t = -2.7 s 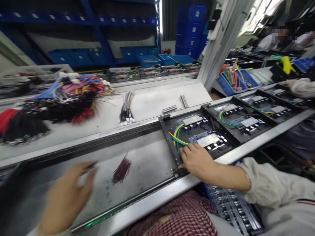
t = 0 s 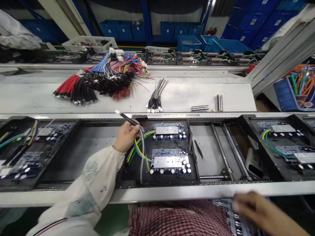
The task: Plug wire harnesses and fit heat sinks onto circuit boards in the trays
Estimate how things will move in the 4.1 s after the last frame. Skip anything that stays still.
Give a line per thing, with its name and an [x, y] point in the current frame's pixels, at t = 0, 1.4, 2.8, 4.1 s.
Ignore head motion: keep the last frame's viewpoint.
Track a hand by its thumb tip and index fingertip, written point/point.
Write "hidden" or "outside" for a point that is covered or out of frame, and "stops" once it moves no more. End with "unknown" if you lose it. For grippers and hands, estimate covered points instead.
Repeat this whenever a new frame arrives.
black-sleeved wire harness with white plug: [132, 122] [136, 114] [141, 111] [143, 112]
left hand: [142, 125]/[137, 123] [143, 114]/[140, 116] [149, 111]/[144, 112] [151, 110]/[146, 112]
right hand: [217, 209]/[215, 199] [161, 121]/[162, 121] [160, 125]/[162, 125] [170, 123]/[171, 123]

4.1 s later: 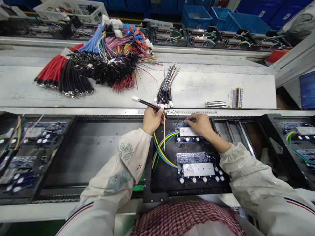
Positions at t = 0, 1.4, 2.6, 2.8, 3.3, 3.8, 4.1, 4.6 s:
black-sleeved wire harness with white plug: [156, 108] [156, 109] [158, 109] [158, 109] [166, 121] [167, 119] stops
black-sleeved wire harness with white plug: hidden hidden hidden hidden hidden hidden [166, 83] [170, 158]
left hand: [166, 107]/[159, 109] [164, 111]/[160, 110] [165, 111]/[161, 111] [165, 111]/[162, 111] [167, 125]/[164, 127] [170, 94]/[170, 97] [167, 83]/[168, 86] [179, 172]/[173, 159]
right hand: [185, 121]/[186, 121] [174, 124]/[176, 124] [173, 124]/[176, 124] [174, 127]/[177, 127] [175, 124]/[176, 123] [174, 124]/[176, 124] [181, 131]/[183, 122] [186, 184]/[186, 182]

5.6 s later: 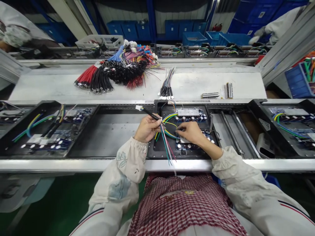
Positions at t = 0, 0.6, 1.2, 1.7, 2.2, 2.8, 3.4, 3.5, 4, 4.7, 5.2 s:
left hand: [163, 122]/[159, 118] [166, 122]/[160, 119] [169, 120]/[163, 119] [168, 120]/[163, 119] [168, 119]/[163, 119] [168, 118]/[163, 119] [167, 118]/[162, 119] [167, 117]/[162, 119] [167, 118]/[162, 119] [169, 122]/[166, 122] [169, 123]/[166, 123]
right hand: [176, 131]/[176, 130] [176, 131]/[175, 131] [173, 130]/[173, 130] [173, 129]/[174, 128] [173, 136]/[176, 135] [186, 127]/[187, 126] [177, 140]/[179, 140] [175, 136]/[175, 137] [175, 132]/[175, 131] stops

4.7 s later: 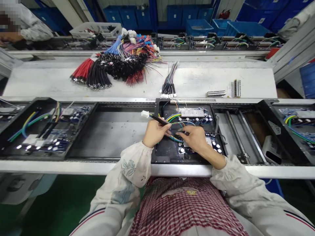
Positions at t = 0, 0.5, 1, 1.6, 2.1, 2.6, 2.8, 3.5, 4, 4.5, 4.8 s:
black tray with two circuit boards: [186, 130] [186, 130] [186, 130] [186, 130] [186, 130] [186, 130] [186, 130] [186, 130] [187, 132] [174, 132] [152, 131]
black tray with two circuit boards: [296, 130] [296, 130] [296, 130] [296, 130] [296, 130] [296, 130] [296, 130] [296, 130] [296, 130] [296, 130] outside
black-sleeved wire harness with white plug: [162, 122] [163, 122] [162, 122] [162, 122] [165, 126] [165, 126] [164, 126] [168, 132] [170, 132] [112, 117] [112, 117]
left hand: [173, 124]/[169, 124] [172, 125]/[169, 125] [172, 125]/[169, 125] [174, 123]/[166, 124] [173, 125]/[168, 127] [172, 126]/[168, 128] [172, 126]/[168, 128] [168, 133]/[169, 135] [168, 140]/[165, 140] [142, 135]/[142, 137] [117, 136]/[122, 139]
right hand: [177, 132]/[178, 132] [178, 132]/[178, 132] [177, 133]/[178, 133] [176, 142]/[177, 143] [178, 131]/[178, 131] [178, 131]/[178, 131] [178, 132]/[178, 132] [178, 133]/[179, 131] [183, 147]/[182, 147] [272, 131]/[280, 132] [293, 140]/[309, 155]

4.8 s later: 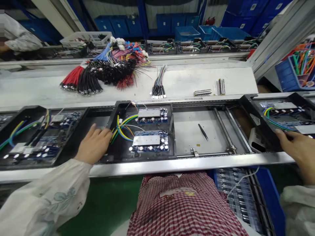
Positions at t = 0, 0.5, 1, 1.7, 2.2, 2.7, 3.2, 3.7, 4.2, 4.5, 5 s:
black tray with two circuit boards: [142, 131] [121, 124] stops
black tray with two circuit boards: [286, 123] [243, 121] [189, 132] stops
black-sleeved wire harness with white plug: hidden hidden [155, 65] [167, 92] [156, 89] [158, 90] [158, 89] [159, 90] [160, 92] stops
right hand: [272, 130]/[286, 142] [214, 137]/[221, 144] [155, 149]/[160, 149] [174, 111]/[181, 116] [184, 104]/[185, 104] [183, 103]/[185, 104] [178, 109]/[181, 110] [175, 108]/[176, 109] [175, 107]/[177, 108] [175, 110]/[177, 110] [176, 106]/[177, 107]

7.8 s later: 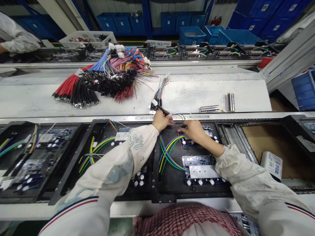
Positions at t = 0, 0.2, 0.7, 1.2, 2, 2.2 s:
black-sleeved wire harness with white plug: [165, 112] [165, 112] [172, 128] [168, 129] stops
black-sleeved wire harness with white plug: hidden hidden hidden hidden [151, 77] [99, 112]
left hand: [172, 115]/[171, 114] [172, 115]/[171, 115] [176, 134]/[173, 137] unknown
right hand: [180, 129]/[182, 128] [180, 137]/[182, 138] [181, 128]/[180, 127] [180, 128]/[180, 127] [207, 146]/[207, 141] [236, 173]/[231, 168]

